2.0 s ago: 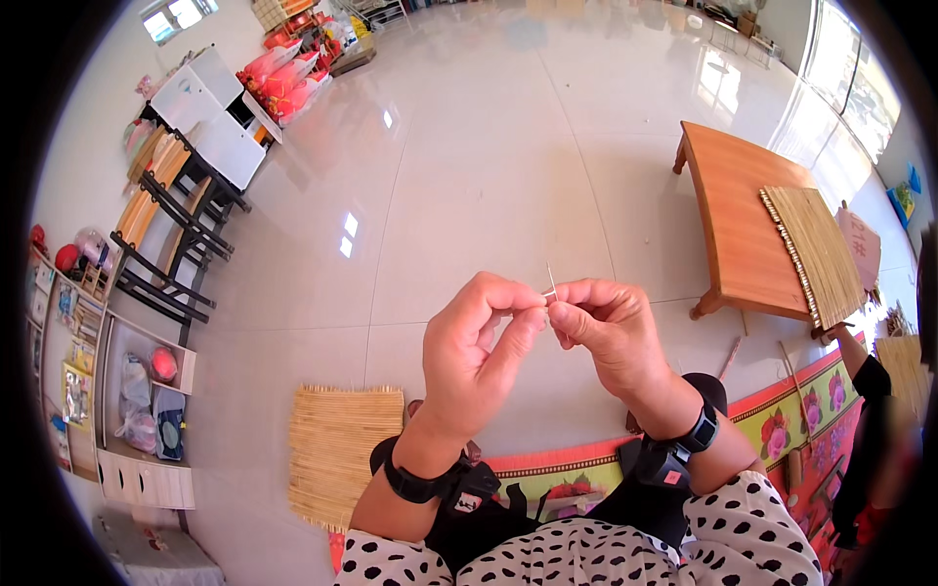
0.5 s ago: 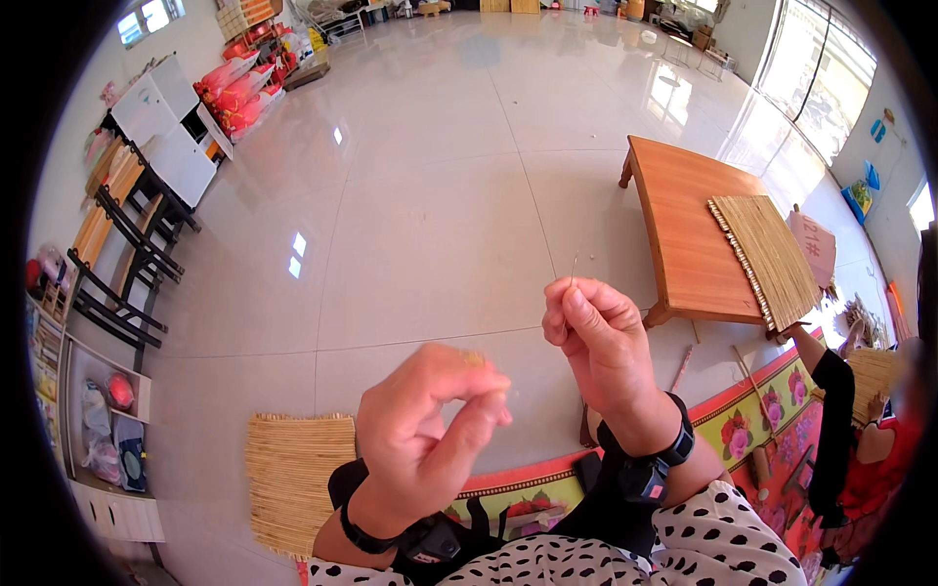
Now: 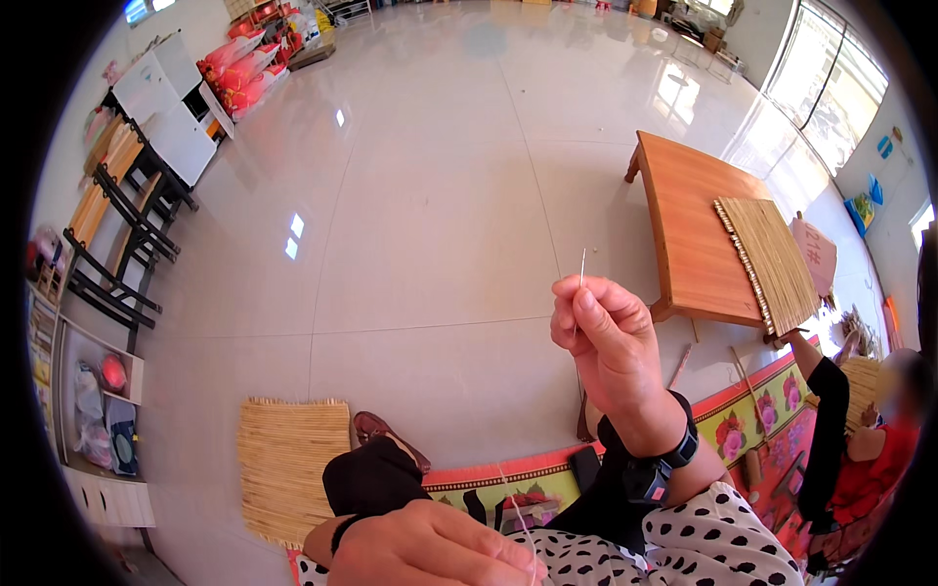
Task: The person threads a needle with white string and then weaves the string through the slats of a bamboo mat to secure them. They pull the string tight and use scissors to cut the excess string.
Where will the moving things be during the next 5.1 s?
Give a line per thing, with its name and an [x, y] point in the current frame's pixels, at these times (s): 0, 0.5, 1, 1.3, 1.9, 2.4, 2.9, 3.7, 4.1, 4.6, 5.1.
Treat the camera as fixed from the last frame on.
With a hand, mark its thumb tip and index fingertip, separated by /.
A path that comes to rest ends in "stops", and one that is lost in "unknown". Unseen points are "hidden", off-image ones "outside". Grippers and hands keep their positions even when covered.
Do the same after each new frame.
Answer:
metal sewing needle: [582, 268] [576, 270] [509, 337] [509, 346] [534, 362] [520, 364] [511, 335] [527, 326] [528, 325] [525, 327] [521, 332]
white string: [520, 520] [511, 528] [499, 319] [511, 325] [522, 322] [516, 321] [510, 325] [521, 323] stops
left hand: outside outside [490, 322]/[485, 322] [503, 324]/[496, 328] [523, 329]/[514, 335] [504, 326]/[498, 333] [499, 325]/[495, 326] [510, 333]/[505, 341] stops
right hand: [582, 293]/[554, 288] [575, 296]/[548, 287] [512, 359]/[488, 352] [512, 360]/[495, 351] [531, 332]/[527, 316] [561, 302]/[564, 298] [516, 355]/[518, 352] stops

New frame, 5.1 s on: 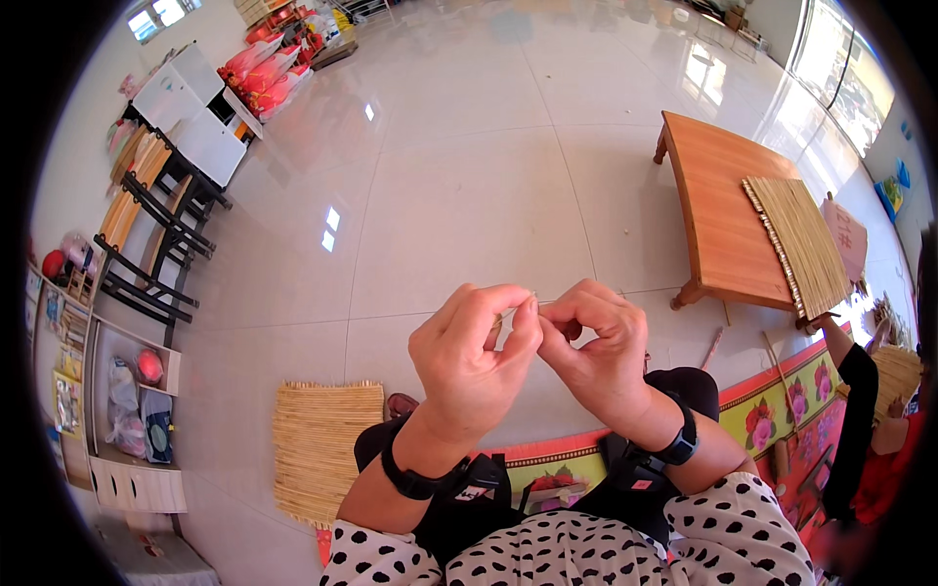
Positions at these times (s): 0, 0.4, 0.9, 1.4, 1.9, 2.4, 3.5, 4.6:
metal sewing needle: [536, 303] [534, 302] [534, 303] [533, 304] [532, 305] [531, 306] [524, 313] [530, 346]

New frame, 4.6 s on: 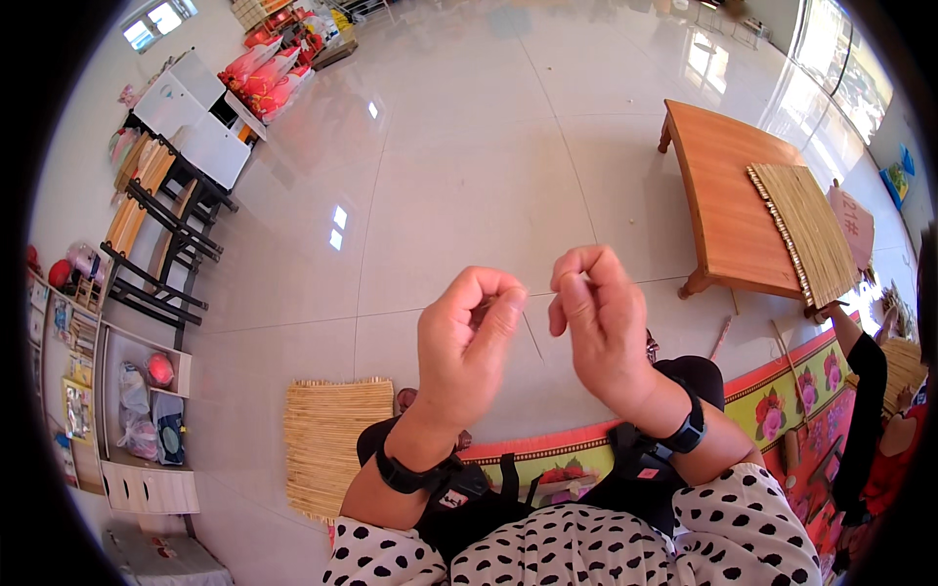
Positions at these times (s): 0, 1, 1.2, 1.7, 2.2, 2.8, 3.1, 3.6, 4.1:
metal sewing needle: [532, 335] [528, 292] [528, 292] [527, 294] [525, 295] [525, 297] [525, 296] [527, 301] hidden
right hand: [551, 282]/[557, 280] [523, 310]/[534, 307] [523, 311]/[533, 308] [522, 310]/[531, 305] stops

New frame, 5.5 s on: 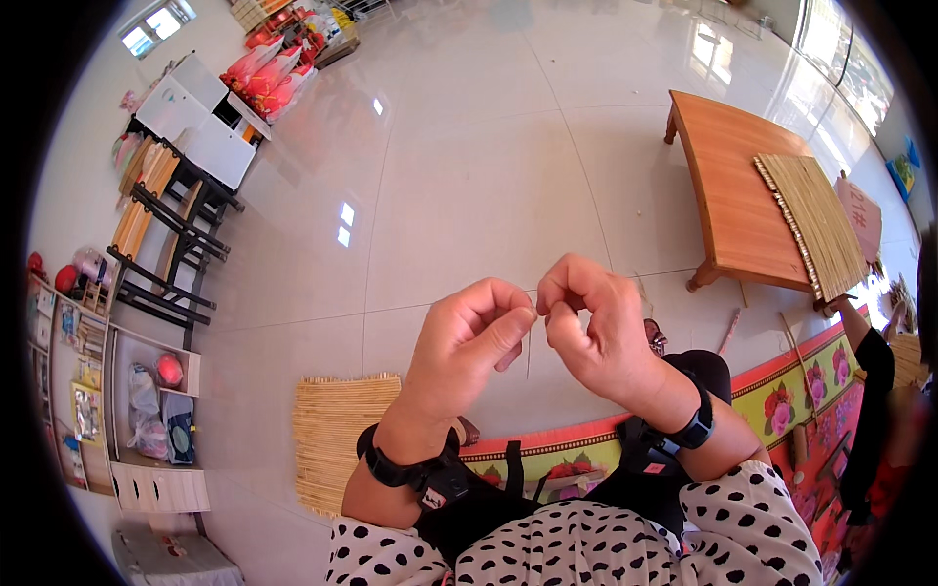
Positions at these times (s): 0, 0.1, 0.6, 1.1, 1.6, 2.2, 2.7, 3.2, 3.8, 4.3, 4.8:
metal sewing needle: [529, 346] [522, 340] [533, 294] [538, 274] [548, 271] [599, 251] [596, 256] [590, 259] [586, 264] hidden hidden
white string: [533, 299] [526, 293] [512, 290] [529, 294] [535, 290] [503, 395] [494, 445] [482, 448] [500, 459] [514, 284] [514, 291]
left hand: [525, 306]/[525, 318] [513, 298]/[514, 308] [494, 281]/[502, 288] [523, 298]/[524, 302] [529, 300]/[523, 294] [524, 517]/[507, 529] outside/[490, 585] outside outside [498, 294]/[497, 291] [495, 298]/[499, 296]
right hand: [549, 308]/[552, 303] [544, 308]/[548, 305] [525, 305]/[527, 301] [536, 297]/[542, 289] [542, 292]/[550, 291] [583, 276]/[588, 276] [578, 280]/[586, 282] [572, 284]/[581, 285] [568, 285]/[577, 285] [514, 334]/[517, 328] [514, 329]/[515, 323]

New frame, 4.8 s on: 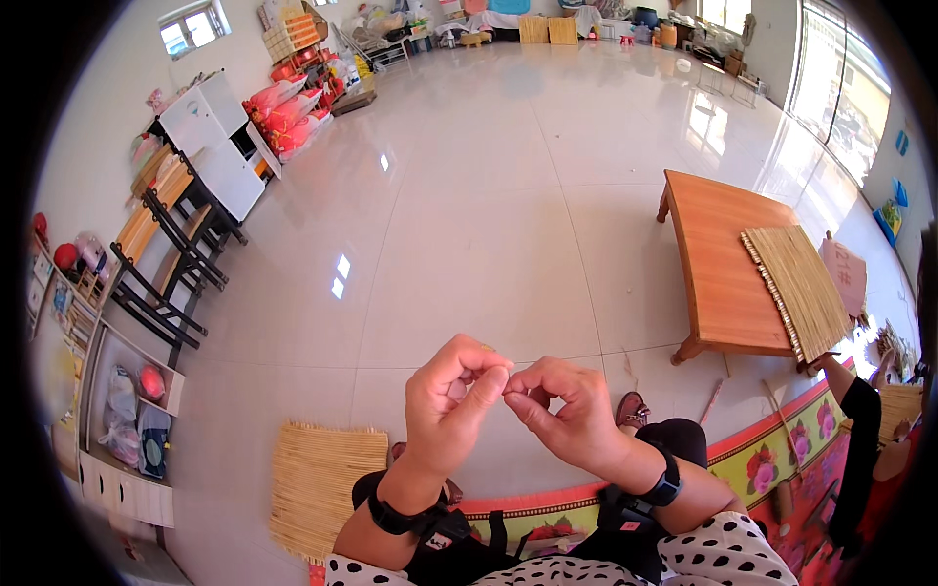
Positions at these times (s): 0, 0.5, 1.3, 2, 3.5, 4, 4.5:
metal sewing needle: hidden hidden [518, 407] [518, 367] stops
left hand: [497, 371]/[500, 370] [501, 366]/[505, 367] [517, 373]/[512, 380] [504, 365]/[497, 367] [515, 372]/[504, 378] stops
right hand: [510, 398]/[511, 394] [507, 395]/[510, 388] [533, 361]/[539, 363] [516, 383]/[522, 382] [516, 382]/[524, 383] stops

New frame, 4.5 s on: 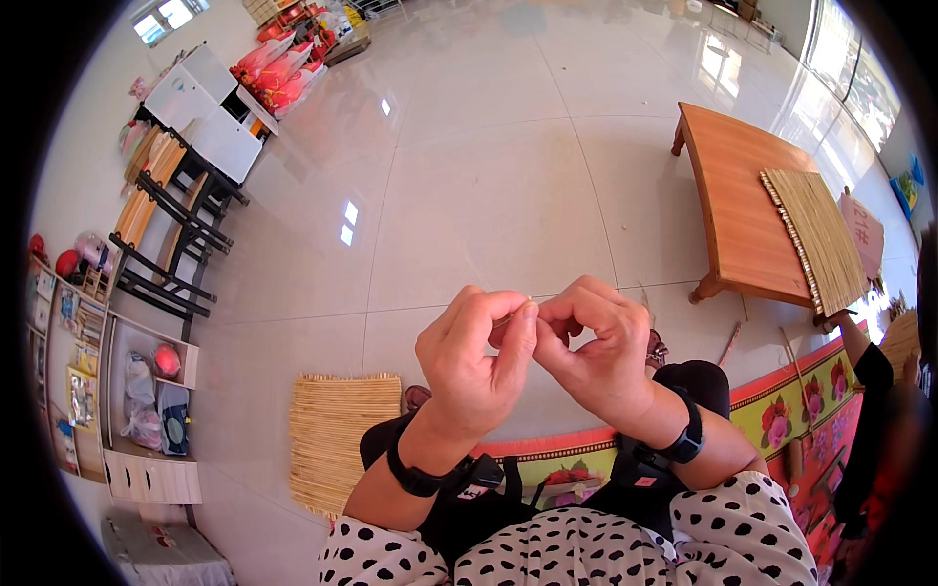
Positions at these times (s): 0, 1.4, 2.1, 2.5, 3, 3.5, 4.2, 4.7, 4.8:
metal sewing needle: [532, 305] [533, 336] [532, 304] [532, 304] [530, 305] [529, 308] [528, 304] [519, 314] [529, 337]
white string: [529, 299] [534, 297] [526, 299] [524, 300] [525, 299] [525, 300] [522, 280] [519, 293] [522, 299]
right hand: [532, 318]/[544, 323] [547, 296]/[555, 294] [532, 319]/[538, 319] [531, 316]/[541, 319] [530, 315]/[540, 318] [528, 317]/[541, 320] [529, 317]/[541, 322] [524, 321]/[532, 315] [529, 315]/[535, 304]

